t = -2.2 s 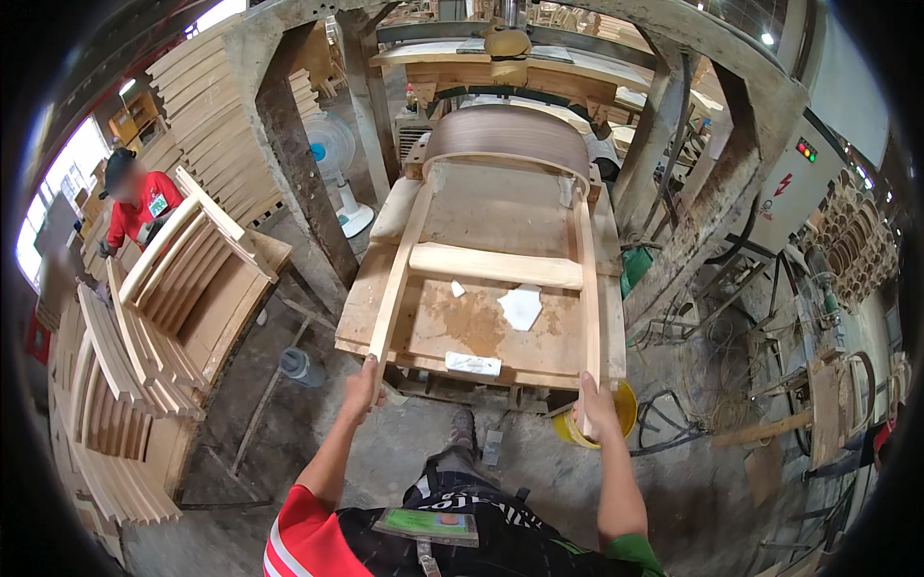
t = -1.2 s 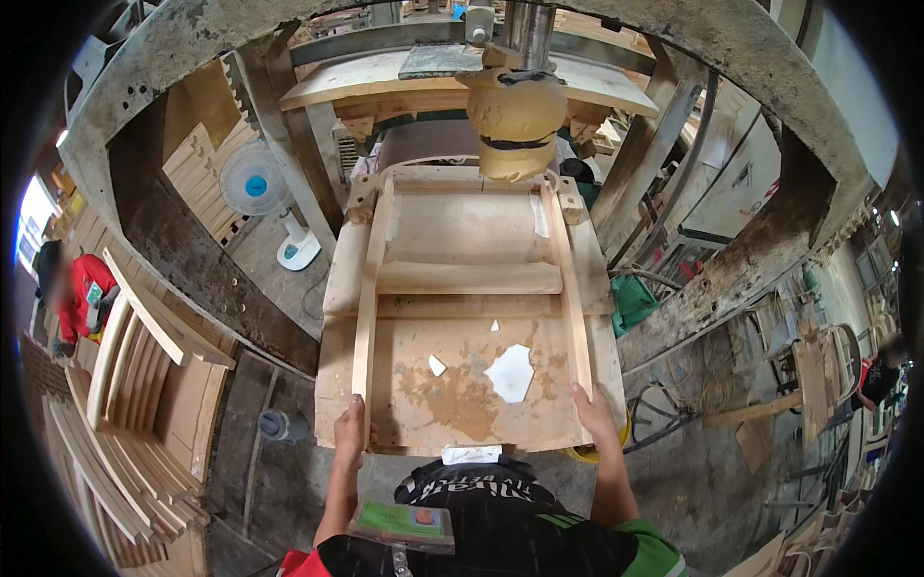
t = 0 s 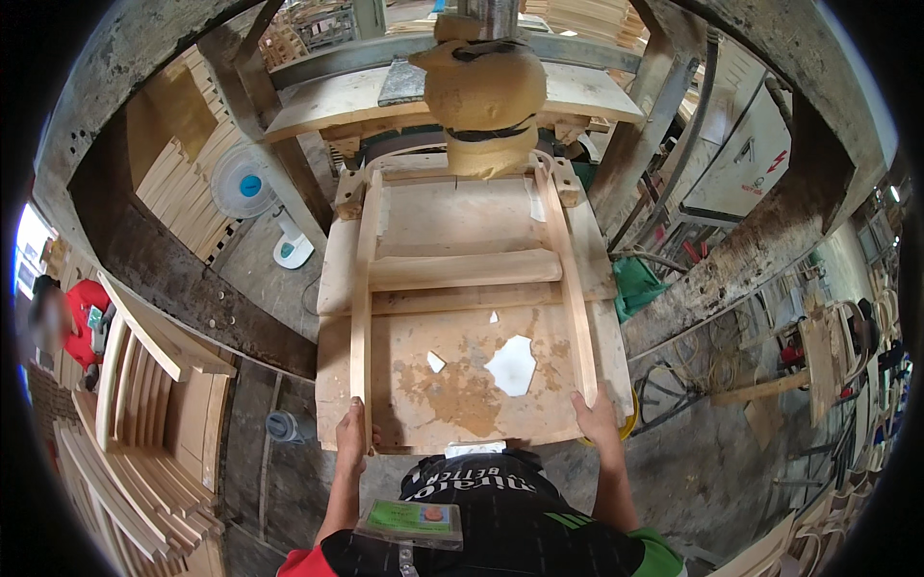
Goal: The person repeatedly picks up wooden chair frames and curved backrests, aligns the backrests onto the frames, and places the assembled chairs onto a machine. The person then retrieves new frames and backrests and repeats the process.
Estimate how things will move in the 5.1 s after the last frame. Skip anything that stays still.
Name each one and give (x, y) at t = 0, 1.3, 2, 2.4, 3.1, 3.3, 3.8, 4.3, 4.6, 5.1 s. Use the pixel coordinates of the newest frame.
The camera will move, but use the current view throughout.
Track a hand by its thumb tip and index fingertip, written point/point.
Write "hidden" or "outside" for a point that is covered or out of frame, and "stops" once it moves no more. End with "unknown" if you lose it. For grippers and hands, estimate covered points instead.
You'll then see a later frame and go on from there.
wooden chair frame with curved backrest: (465, 270) (462, 266) (460, 271) (465, 271) (469, 268) (471, 267) (469, 268) (470, 268) (466, 274) (474, 296)
left hand: (355, 398)/(372, 415) (354, 399)/(369, 414) (361, 403)/(371, 414) (356, 401)/(367, 415) (338, 390)/(364, 417) (335, 394)/(363, 418) (337, 396)/(362, 417) (342, 390)/(371, 409) (329, 397)/(360, 416) (314, 418)/(345, 441)
right hand: (575, 396)/(590, 387) (584, 391)/(598, 383) (578, 393)/(593, 385) (573, 396)/(587, 391) (586, 388)/(572, 395) (587, 387)/(575, 398) (584, 387)/(574, 398) (591, 381)/(575, 390) (597, 391)/(578, 400) (599, 425)/(580, 432)

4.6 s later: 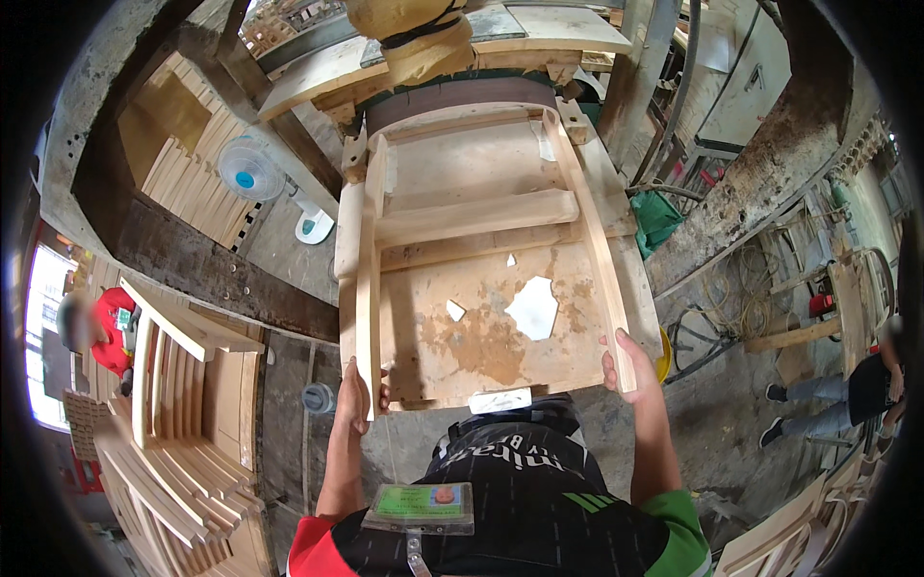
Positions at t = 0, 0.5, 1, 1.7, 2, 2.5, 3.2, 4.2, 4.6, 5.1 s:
wooden chair frame with curved backrest: (476, 218) (485, 238) (483, 261) (488, 315) (490, 314) (510, 363) (668, 480) (793, 543) (793, 554) (766, 564)
left hand: (351, 357)/(384, 374) (337, 380)/(370, 400) (338, 398)/(360, 421) (364, 336)/(364, 354) (385, 292)/(385, 304) (391, 317)/(388, 319) (550, 435)/(536, 401) (788, 465)/(787, 452) (746, 484)/(739, 481) (693, 485)/(681, 482)
right hand: (623, 331)/(604, 342) (626, 368)/(608, 375) (613, 402)/(597, 408) (579, 412)/(593, 411) (579, 397)/(591, 398) (589, 424)/(598, 415) (672, 540)/(677, 535) (792, 544)/(795, 535) (795, 558)/(795, 554) (771, 568)/(770, 565)

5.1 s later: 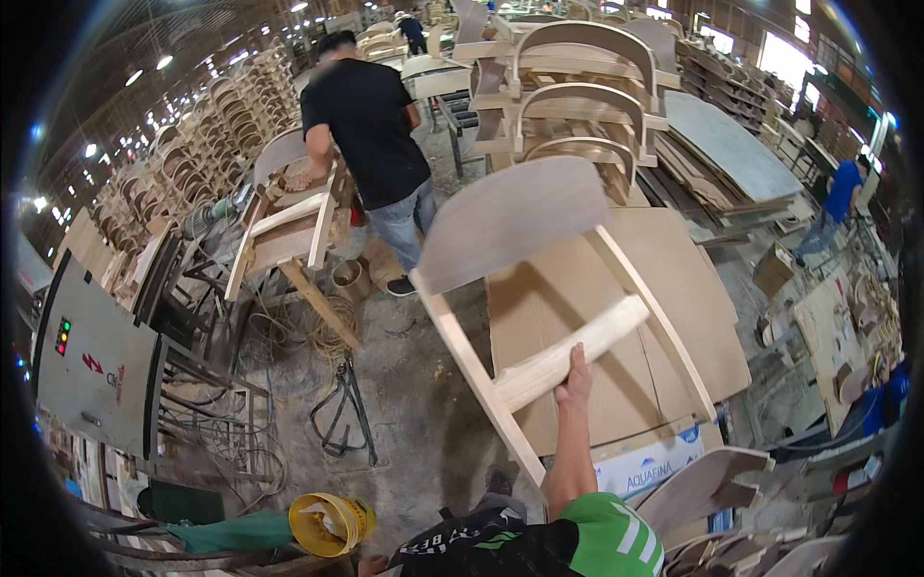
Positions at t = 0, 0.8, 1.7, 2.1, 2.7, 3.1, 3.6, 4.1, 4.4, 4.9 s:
wooden chair frame with curved backrest: (570, 353) (615, 336) stops
left hand: (391, 544)/(391, 550) (382, 535)/(380, 539) outside outside unknown
right hand: (580, 343)/(579, 336) (617, 338)/(617, 341) outside/(382, 573) outside unknown

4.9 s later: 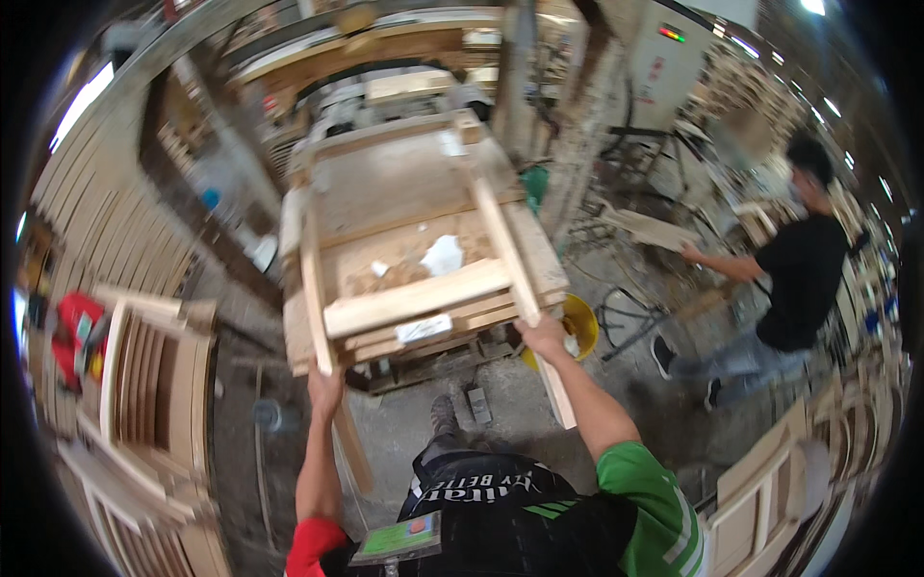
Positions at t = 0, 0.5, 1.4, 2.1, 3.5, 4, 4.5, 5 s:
light wooden H-shaped chair frame: (419, 299) (449, 306) hidden (416, 312) stops
curved brown wooden backrest: hidden hidden hidden hidden (371, 135) (371, 155) (379, 162) (381, 172)
left hand: (342, 360)/(324, 348) (350, 321)/(322, 297) (605, 406)/(615, 395) (602, 413)/(612, 401) (294, 217)/(289, 202) (300, 210)/(294, 206) (304, 225)/(295, 210) (304, 218)/(297, 208)
right hand: (518, 324)/(535, 317) (543, 431)/(564, 422) outside unknown

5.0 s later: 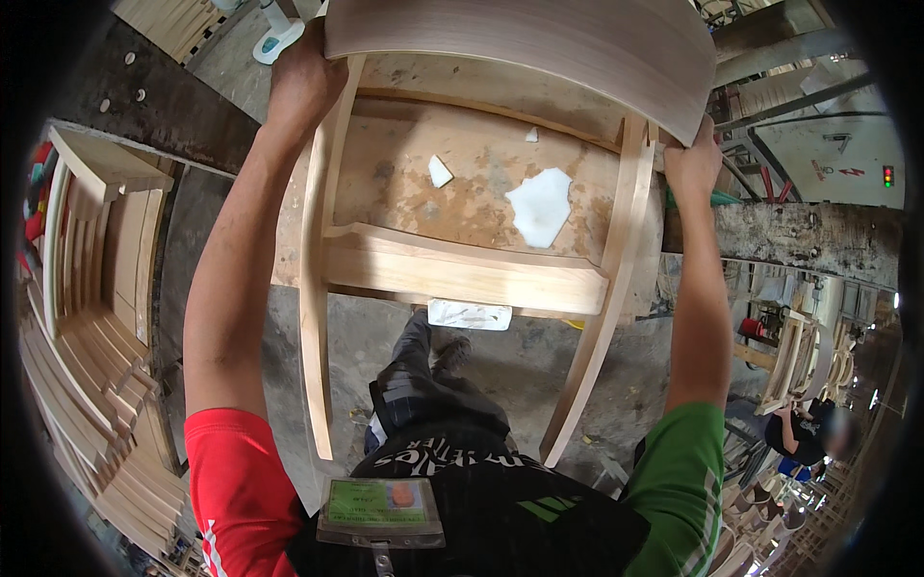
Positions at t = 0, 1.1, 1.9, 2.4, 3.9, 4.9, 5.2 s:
light wooden H-shaped chair frame: (462, 270) (462, 270) (469, 259) (520, 150) (517, 61) stops
curved brown wooden backrest: (534, 32) (520, 11) (520, 11) outside outside outside outside
left hand: (338, 41)/(332, 19) (343, 39)/(337, 28) (301, 398)/(335, 398) (322, 318)/(345, 318) (314, 215)/(336, 239) stops
right hand: (675, 126)/(692, 112) (688, 59)/(729, 51) (566, 412)/(547, 414) (623, 323)/(598, 330) (620, 260)/(608, 268) stops

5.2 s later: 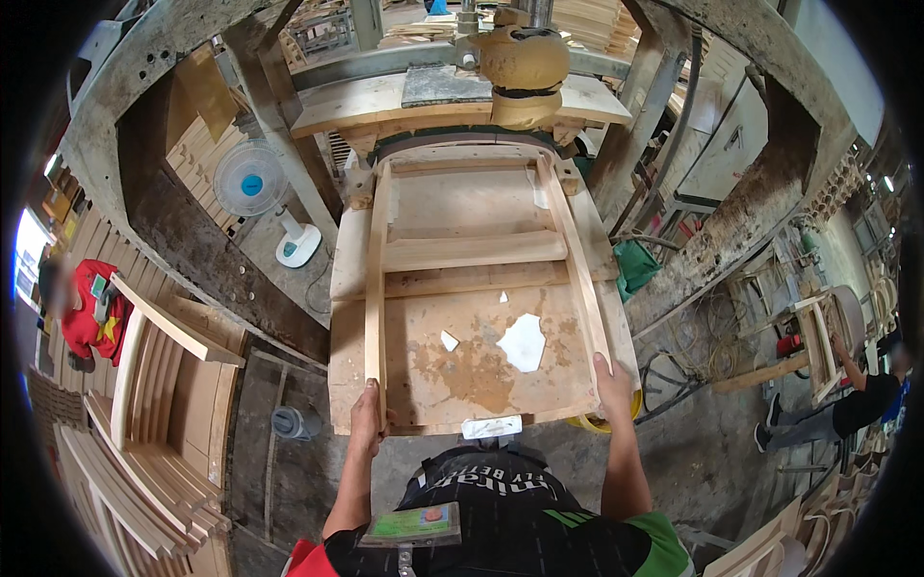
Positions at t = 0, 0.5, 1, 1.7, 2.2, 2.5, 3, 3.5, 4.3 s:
curved brown wooden backrest: (465, 138) (460, 144) (464, 145) (481, 148) (487, 142) (492, 140) (485, 140) (484, 142) (444, 146)

